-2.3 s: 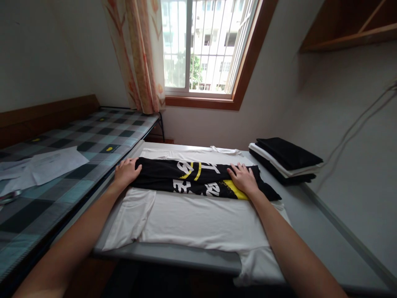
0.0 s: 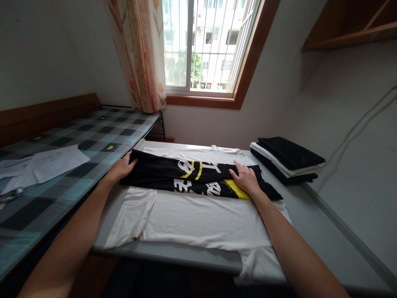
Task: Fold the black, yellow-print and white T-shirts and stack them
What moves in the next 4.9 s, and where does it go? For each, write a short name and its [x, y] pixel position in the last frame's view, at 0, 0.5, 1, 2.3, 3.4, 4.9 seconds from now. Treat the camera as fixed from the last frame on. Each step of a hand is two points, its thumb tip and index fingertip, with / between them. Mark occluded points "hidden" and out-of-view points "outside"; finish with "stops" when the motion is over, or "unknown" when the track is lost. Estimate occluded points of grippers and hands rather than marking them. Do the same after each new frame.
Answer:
black T-shirt with yellow and white print: [197, 176] [198, 177] [202, 178] [207, 178] stops
left hand: [137, 160]/[135, 155] [142, 167]/[142, 165] [154, 152]/[154, 144] [201, 185]/[203, 170] [197, 182]/[199, 170] [196, 182]/[198, 170]
right hand: [230, 170]/[234, 161] [231, 170]/[233, 163] [230, 170]/[233, 164] [230, 171]/[232, 166] [249, 168]/[251, 165] unknown

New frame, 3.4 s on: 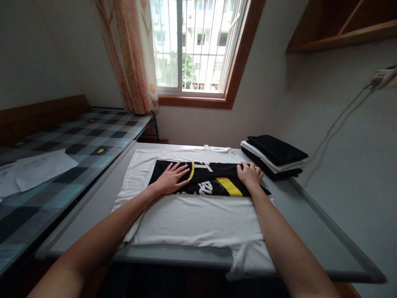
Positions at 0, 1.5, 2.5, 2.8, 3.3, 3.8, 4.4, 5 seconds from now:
black T-shirt with yellow and white print: [201, 179] [203, 179] [193, 178] [192, 179] [191, 177] [188, 177] stops

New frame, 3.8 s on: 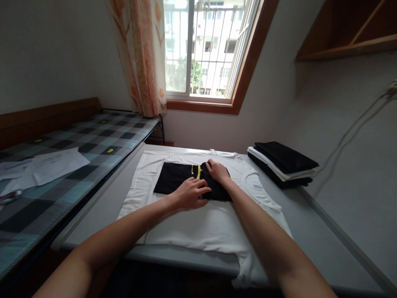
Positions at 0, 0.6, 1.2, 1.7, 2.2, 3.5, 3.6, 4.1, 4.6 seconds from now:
left hand: [207, 199]/[211, 191] [204, 193]/[206, 192] [206, 196]/[205, 197] [206, 197]/[206, 197] [195, 182]/[185, 184] [192, 177]/[192, 169] [193, 179]/[193, 168] stops
right hand: [206, 163]/[207, 165] [206, 160]/[206, 162] [196, 171]/[197, 167] [209, 178]/[210, 167] [210, 176]/[210, 168] [207, 176]/[206, 167] [204, 178]/[205, 168] [204, 179]/[205, 169] [209, 176]/[209, 169]

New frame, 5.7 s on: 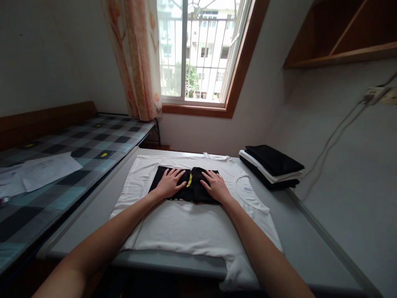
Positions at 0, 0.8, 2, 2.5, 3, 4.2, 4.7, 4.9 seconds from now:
left hand: [186, 183]/[186, 172] [185, 189]/[180, 190] unknown

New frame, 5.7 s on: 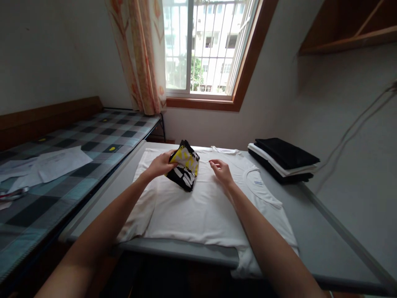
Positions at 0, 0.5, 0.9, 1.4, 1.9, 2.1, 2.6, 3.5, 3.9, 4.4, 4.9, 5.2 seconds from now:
black T-shirt with yellow and white print: [184, 166] [200, 168] [198, 168] [198, 168] [195, 168] [196, 168] [195, 169] [195, 169] [195, 169] [196, 167] [196, 166] [198, 159]
left hand: [178, 164]/[180, 151] [191, 178]/[196, 174] [184, 167]/[182, 169] [187, 169]/[182, 175] [184, 165]/[180, 168] [185, 167]/[180, 170] [184, 166]/[183, 157] [182, 168]/[182, 159] [181, 167]/[185, 160] [191, 181]/[194, 178] [190, 176]/[192, 173] [175, 160]/[178, 158]
right hand: [209, 161]/[208, 163] [224, 156]/[218, 162] [212, 167]/[212, 165] [211, 164]/[213, 163] [210, 166]/[208, 162] [210, 166]/[209, 163] [206, 166]/[208, 159] [206, 166]/[210, 161] [207, 167]/[211, 158] [195, 176]/[198, 165] [195, 178]/[190, 168] [209, 160]/[204, 154]

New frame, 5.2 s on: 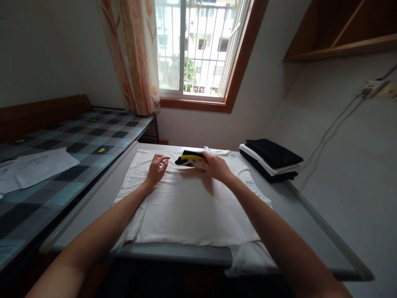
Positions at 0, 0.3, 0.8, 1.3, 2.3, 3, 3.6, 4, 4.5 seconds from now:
black T-shirt with yellow and white print: [192, 160] [243, 149] [272, 148] stops
white T-shirt: [192, 196] [192, 196] [192, 196] [192, 196] [192, 196] [193, 197] [191, 185] [188, 169] [187, 165]
left hand: [168, 161]/[171, 159] [175, 168]/[177, 167] [175, 171]/[177, 171] [176, 172]/[177, 172] [176, 172]/[178, 173] [171, 175]/[162, 164] [157, 174]/[152, 163] [158, 160]/[154, 155] [160, 169]/[157, 160]
right hand: [202, 160]/[198, 155] [238, 131]/[242, 137] [251, 154]/[254, 146] [269, 143]/[270, 145] [249, 149]/[254, 141] [221, 179]/[222, 172] [225, 189]/[226, 178] [218, 170]/[221, 163] [216, 160]/[220, 155]

